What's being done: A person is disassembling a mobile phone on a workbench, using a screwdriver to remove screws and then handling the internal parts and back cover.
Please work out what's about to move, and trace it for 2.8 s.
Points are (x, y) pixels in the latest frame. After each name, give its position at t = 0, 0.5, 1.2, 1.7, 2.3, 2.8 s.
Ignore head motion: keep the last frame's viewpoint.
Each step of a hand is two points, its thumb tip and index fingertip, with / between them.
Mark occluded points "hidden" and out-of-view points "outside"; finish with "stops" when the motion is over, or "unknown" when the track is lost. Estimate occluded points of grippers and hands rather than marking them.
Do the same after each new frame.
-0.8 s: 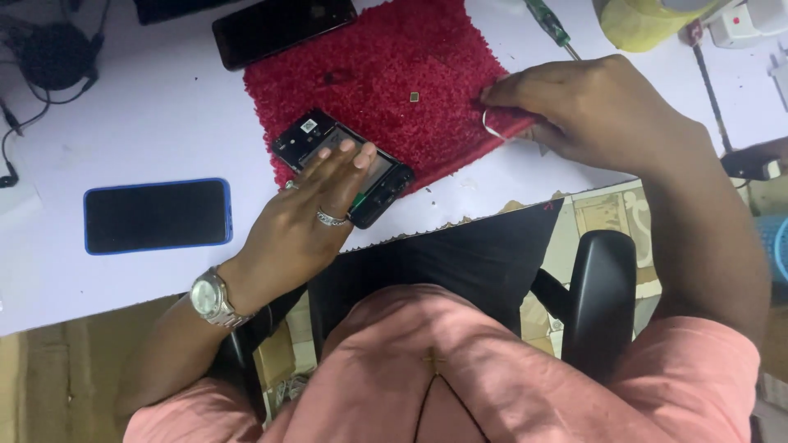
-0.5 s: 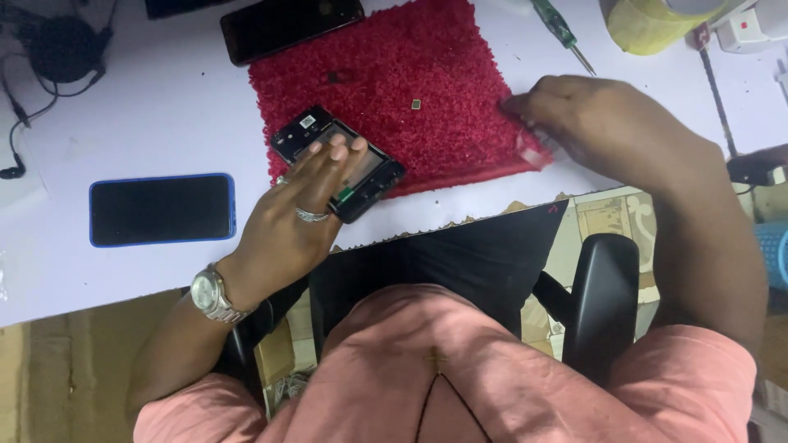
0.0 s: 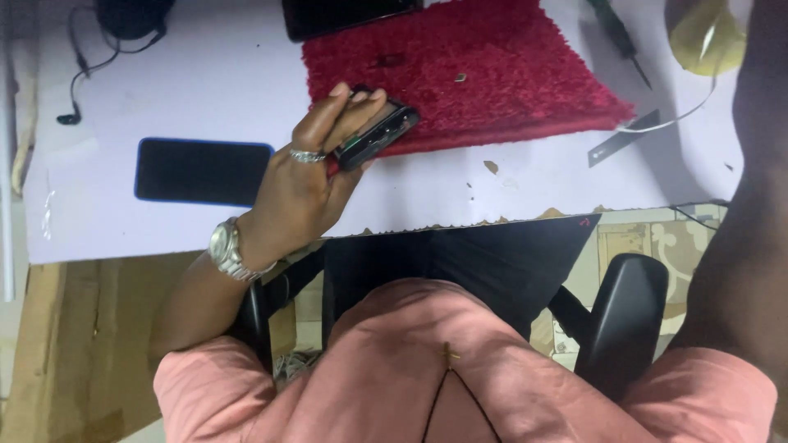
opened phone with exposed internals: (367, 128) (395, 185) (399, 182) (402, 181) (403, 180) (407, 186)
black phone back cover: (351, 12) (351, 12) outside (352, 1) outside (473, 7)
thin white strip: (689, 111) outside stops
left hand: (372, 156)/(341, 91) (435, 233)/(438, 208) (434, 243)/(417, 230) (420, 258)/(413, 235) (424, 253)/(417, 234) (395, 169)/(390, 112)
right hand: (720, 9)/(701, 30) (536, 77)/(550, 71) (367, 38)/outside (393, 30)/outside outside (519, 46)/outside

